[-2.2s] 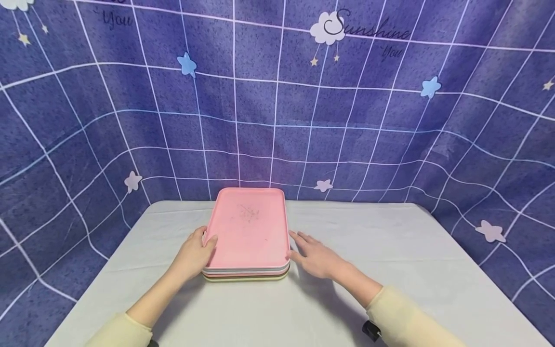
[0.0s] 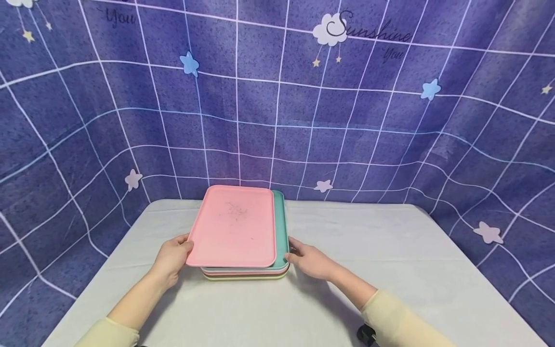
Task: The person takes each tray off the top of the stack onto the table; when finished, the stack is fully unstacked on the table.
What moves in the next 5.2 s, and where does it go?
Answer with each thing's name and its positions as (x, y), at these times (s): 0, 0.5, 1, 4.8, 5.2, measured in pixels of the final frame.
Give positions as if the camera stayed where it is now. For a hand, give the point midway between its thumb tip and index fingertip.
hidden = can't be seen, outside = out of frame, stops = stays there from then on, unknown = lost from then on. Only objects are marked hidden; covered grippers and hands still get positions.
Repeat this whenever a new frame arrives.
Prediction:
pink tray: (235, 225) (230, 225) (222, 225) (166, 236) (165, 241)
left hand: (186, 239) (182, 241) (171, 240) (113, 246) (105, 244)

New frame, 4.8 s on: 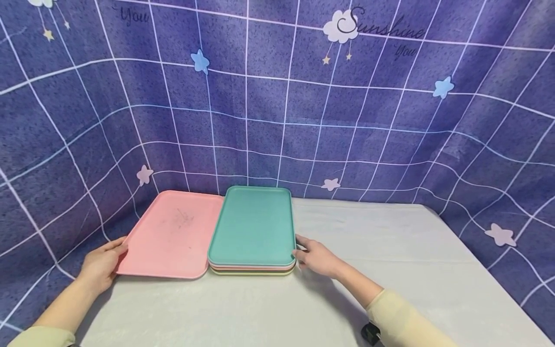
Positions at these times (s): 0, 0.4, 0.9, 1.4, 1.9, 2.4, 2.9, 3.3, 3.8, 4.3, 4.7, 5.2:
teal tray: (255, 225) (255, 225) (255, 225) (255, 225) (255, 225) (255, 225) (255, 225) (255, 225) (255, 225) (263, 224) (268, 224) (276, 228)
left hand: (125, 239) (118, 237) (148, 228) (184, 225) (202, 225) (208, 229) (208, 234) (209, 235) (210, 235) stops
right hand: (288, 242) (287, 242) (287, 242) (287, 242) (287, 243) (284, 248) (287, 252) (288, 253) (290, 251) (298, 244) (303, 241) (313, 242)

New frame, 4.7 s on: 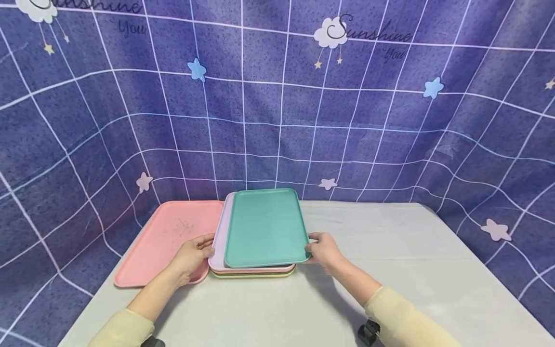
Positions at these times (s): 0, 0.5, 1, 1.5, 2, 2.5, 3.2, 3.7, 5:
teal tray: (266, 226) (275, 230) (291, 229) (305, 229) (320, 230) (333, 231) (333, 235) stops
right hand: (301, 242) (312, 243) (326, 245) (341, 248) (358, 250) (369, 251) (369, 252) (369, 251) (338, 235)

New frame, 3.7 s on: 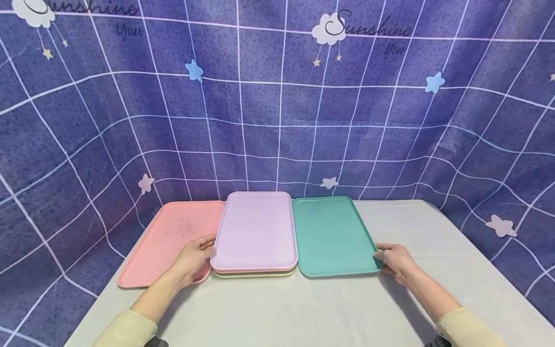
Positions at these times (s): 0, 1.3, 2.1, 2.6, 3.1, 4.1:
right hand: (370, 249) (339, 234) (293, 241) (287, 240) (287, 243) (292, 241)

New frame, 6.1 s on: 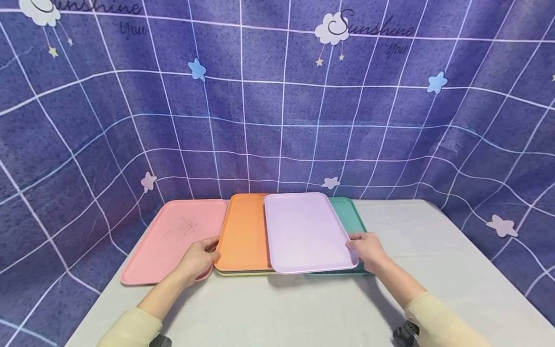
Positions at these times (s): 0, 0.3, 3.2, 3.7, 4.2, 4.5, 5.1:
lavender tray: (306, 230) (320, 229) hidden hidden (406, 236) stops
right hand: (341, 241) (356, 241) unknown

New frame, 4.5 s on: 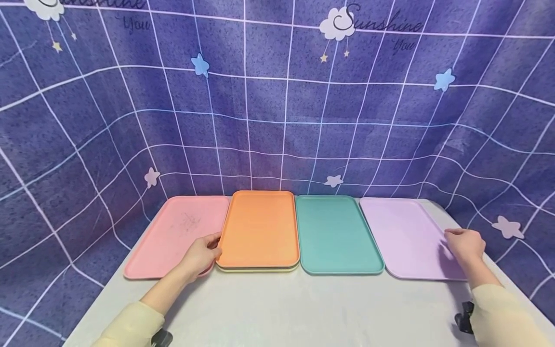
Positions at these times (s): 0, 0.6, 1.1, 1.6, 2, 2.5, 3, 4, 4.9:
right hand: (442, 231) (389, 224) (344, 223) (319, 227) (310, 228) (297, 231) (288, 235) (290, 237) (295, 236)

